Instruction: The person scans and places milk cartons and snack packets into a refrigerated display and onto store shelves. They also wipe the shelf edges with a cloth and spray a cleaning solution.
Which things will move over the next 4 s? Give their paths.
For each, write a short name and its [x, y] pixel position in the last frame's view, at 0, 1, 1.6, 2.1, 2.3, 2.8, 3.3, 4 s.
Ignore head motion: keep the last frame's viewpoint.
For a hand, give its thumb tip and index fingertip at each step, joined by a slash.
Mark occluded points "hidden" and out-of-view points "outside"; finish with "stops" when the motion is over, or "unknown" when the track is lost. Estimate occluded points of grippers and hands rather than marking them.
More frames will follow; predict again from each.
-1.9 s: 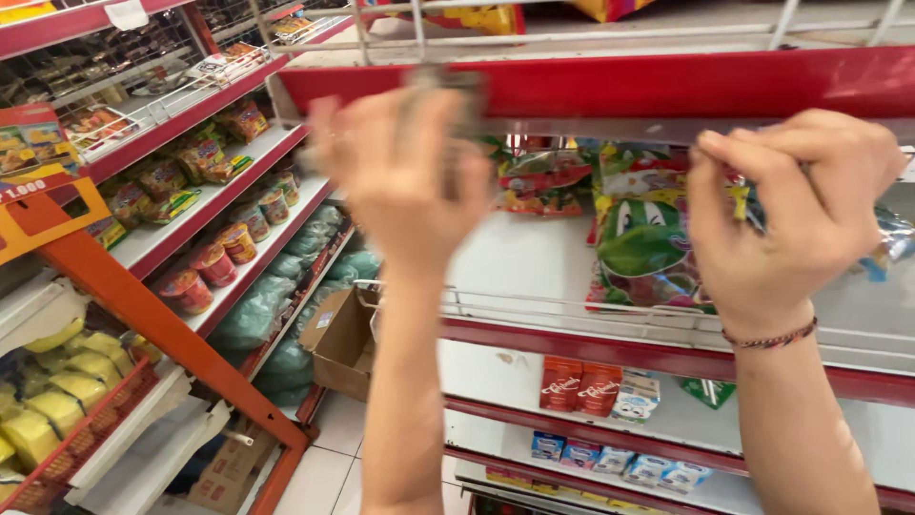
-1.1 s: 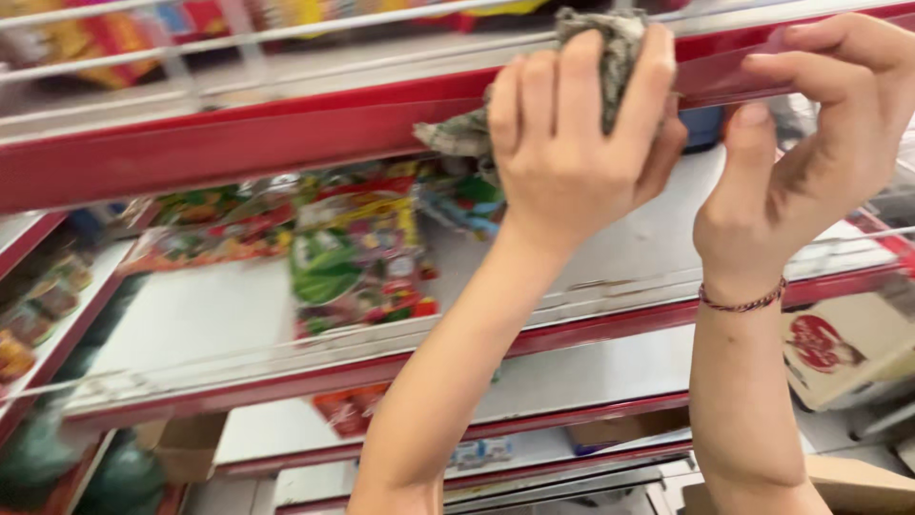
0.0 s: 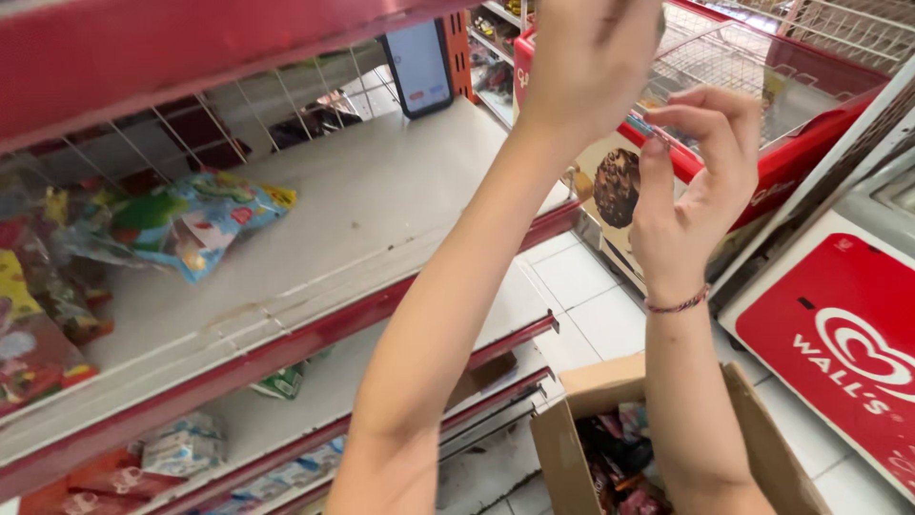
grey-green cleaning cloth: [650, 31] [531, 341] [360, 432] outside outside outside outside outside
left hand: outside [532, 362]/[542, 334] [374, 449]/[380, 424] outside outside outside outside outside
right hand: [653, 145]/[655, 133] [595, 379]/[590, 369] [429, 409]/[422, 400] [261, 501]/[245, 488] outside/[215, 488] outside/[228, 504] outside/[245, 506] outside/[245, 504]

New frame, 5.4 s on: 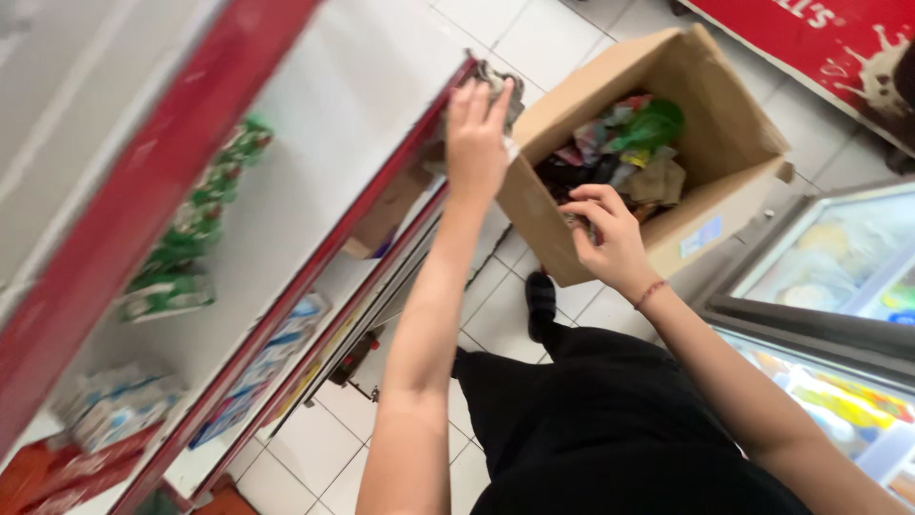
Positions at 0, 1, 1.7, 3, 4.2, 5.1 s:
grey-green cleaning cloth: [490, 97] [641, 186] [633, 199] stops
black barcode scanner: hidden hidden [594, 185] [644, 207] outside outside
yellow mini jelly packet: hidden hidden hidden [722, 212] [248, 351] outside
left hand: [496, 127]/[508, 80] [559, 203]/[571, 172] [566, 204]/[581, 169] [613, 311]/[615, 201] outside outside
right hand: [576, 225]/[564, 212] [619, 221]/[622, 209] [634, 174]/[630, 169] [775, 186]/[728, 163] [300, 373]/[289, 339] outside/[202, 500]

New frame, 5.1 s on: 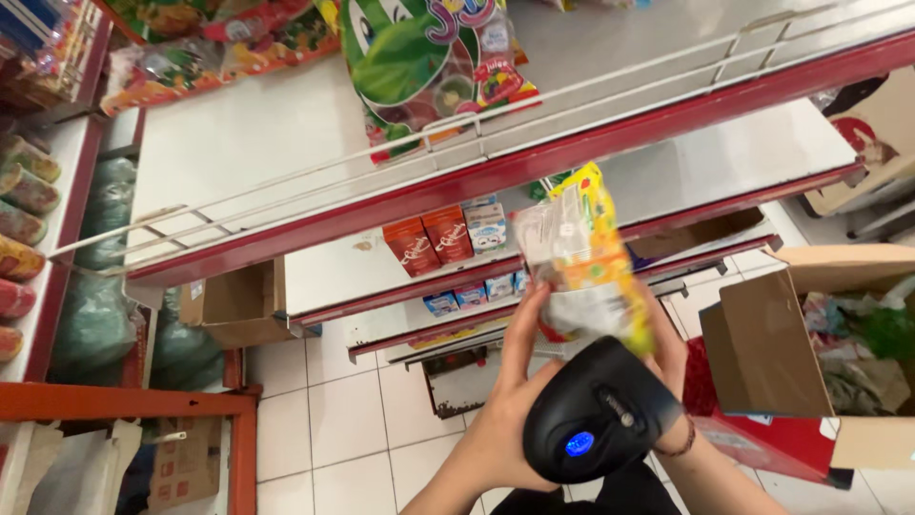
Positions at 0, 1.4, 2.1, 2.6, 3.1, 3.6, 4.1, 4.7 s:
black barcode scanner: [598, 412] [402, 173] [406, 169] [660, 277] [785, 329] [830, 350] [822, 343] [849, 326]
yellow mini jelly packet: [583, 260] [472, 45] [438, 115] stops
blue mini pudding packet: [825, 315] [825, 315] [825, 315] [825, 315] [825, 315] [825, 315] [825, 315] [882, 329]
left hand: [590, 458]/[589, 372] [426, 253]/[367, 116] [425, 230]/[413, 166] [662, 314]/[653, 275] [804, 359]/[789, 357] [845, 371]/[829, 367] [834, 360]/[818, 352] [853, 349]/[837, 309]
right hand: [631, 342]/[613, 290] [521, 94]/outside [537, 113]/[540, 64] [766, 226]/[780, 197] [913, 358]/outside [811, 378]/[808, 365] [780, 334]/[761, 314] [889, 333]/[883, 328]

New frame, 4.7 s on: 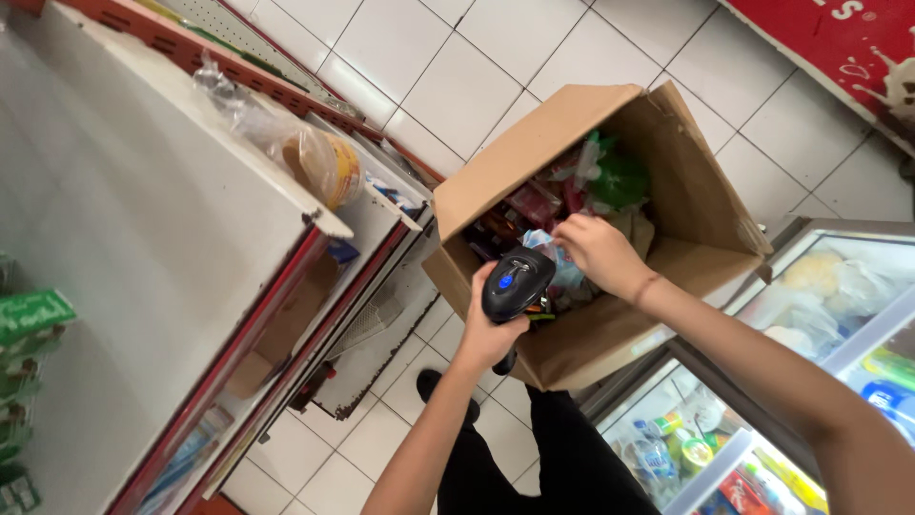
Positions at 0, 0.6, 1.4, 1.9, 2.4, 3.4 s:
black barcode scanner: [516, 285] [450, 460] outside outside outside outside
blue mini pudding packet: [555, 257] [546, 372] outside outside outside outside
left hand: [523, 318]/[500, 266] [472, 510]/[445, 435] outside outside outside outside
right hand: [569, 247]/[561, 244] [555, 380]/[538, 361] outside outside outside outside

